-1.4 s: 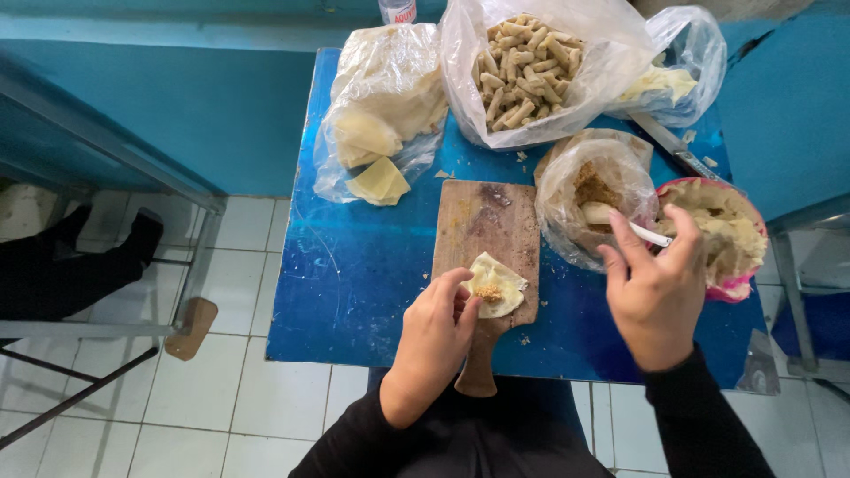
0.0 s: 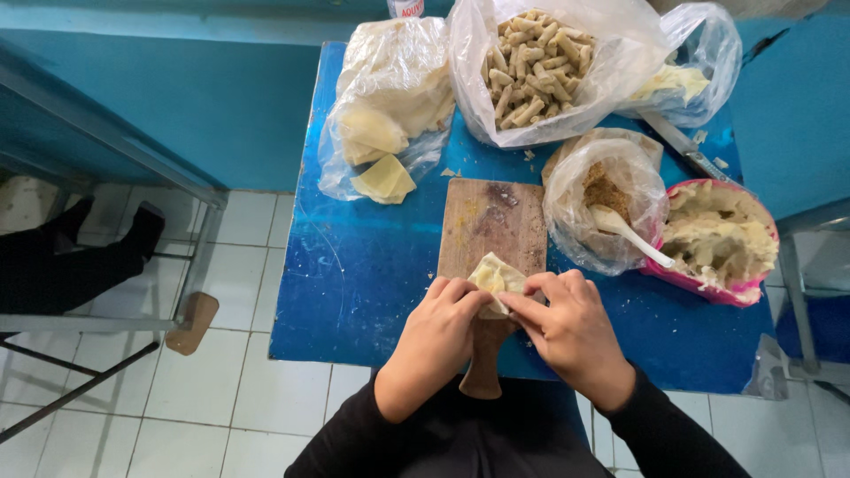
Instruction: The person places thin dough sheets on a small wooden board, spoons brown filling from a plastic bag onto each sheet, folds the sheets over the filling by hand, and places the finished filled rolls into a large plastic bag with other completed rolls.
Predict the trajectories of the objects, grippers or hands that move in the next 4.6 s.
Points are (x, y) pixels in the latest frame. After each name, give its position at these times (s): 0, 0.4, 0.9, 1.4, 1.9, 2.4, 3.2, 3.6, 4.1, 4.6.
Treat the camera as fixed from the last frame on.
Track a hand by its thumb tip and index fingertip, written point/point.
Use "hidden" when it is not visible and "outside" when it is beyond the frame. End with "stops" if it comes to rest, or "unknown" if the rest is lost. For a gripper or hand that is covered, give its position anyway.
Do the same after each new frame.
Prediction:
white plastic spoon: (630, 235) (630, 235) (630, 235) (630, 235) (630, 235) (630, 235) (630, 235) (630, 235) (632, 226) (626, 207)
thin pale dough sheet: (495, 281) (494, 271) (490, 270) (490, 267) (489, 271) (490, 266) (673, 233) hidden hidden hidden
thin pale dough sheet: hidden hidden hidden (499, 289) (499, 289) (499, 289) (499, 289) (499, 289) (526, 271) (508, 290)
left hand: (473, 320)/(487, 299) (485, 292)/(483, 289) (484, 301)/(483, 288) (469, 288)/(480, 279) (469, 290)/(479, 283) (473, 284)/(480, 274) (473, 283)/(470, 281) (466, 288)/(465, 283) (500, 263)/(497, 250) (473, 296)/(474, 252)
right hand: (517, 319)/(505, 297) (502, 293)/(509, 288) (504, 297)/(497, 285) (508, 282)/(500, 277) (500, 285)/(500, 280) (506, 281)/(490, 266) (623, 208)/(673, 188) (604, 218)/(611, 191) (637, 254)/(632, 235) (629, 215)/(628, 206)

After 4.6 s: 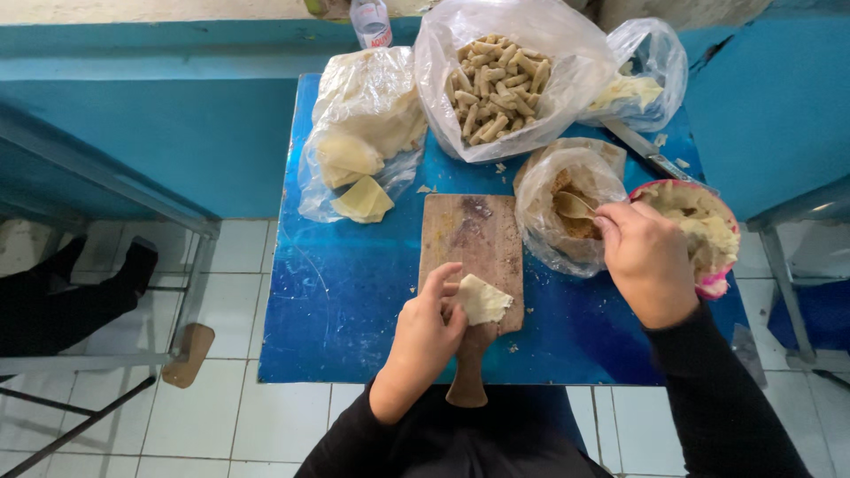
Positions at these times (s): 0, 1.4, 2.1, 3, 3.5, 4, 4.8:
white plastic spoon: (588, 212) (499, 305) (606, 214) (597, 234) stops
thin pale dough sheet: (482, 300) (469, 302) (471, 301) (464, 298) (463, 293) (462, 287) (462, 282)
left hand: (458, 308)/(456, 265) (453, 309)/(445, 308) (474, 310)/(462, 286) (472, 326)/(477, 315) (471, 312)/(469, 309) (457, 314)/(466, 302) (455, 306)/(462, 294)
right hand: (600, 219)/(599, 210) (558, 337)/(527, 306) (626, 234)/(621, 214) (501, 316)/(495, 298) (488, 310)/(488, 303) (493, 310)/(479, 298) (484, 296)/(480, 291)

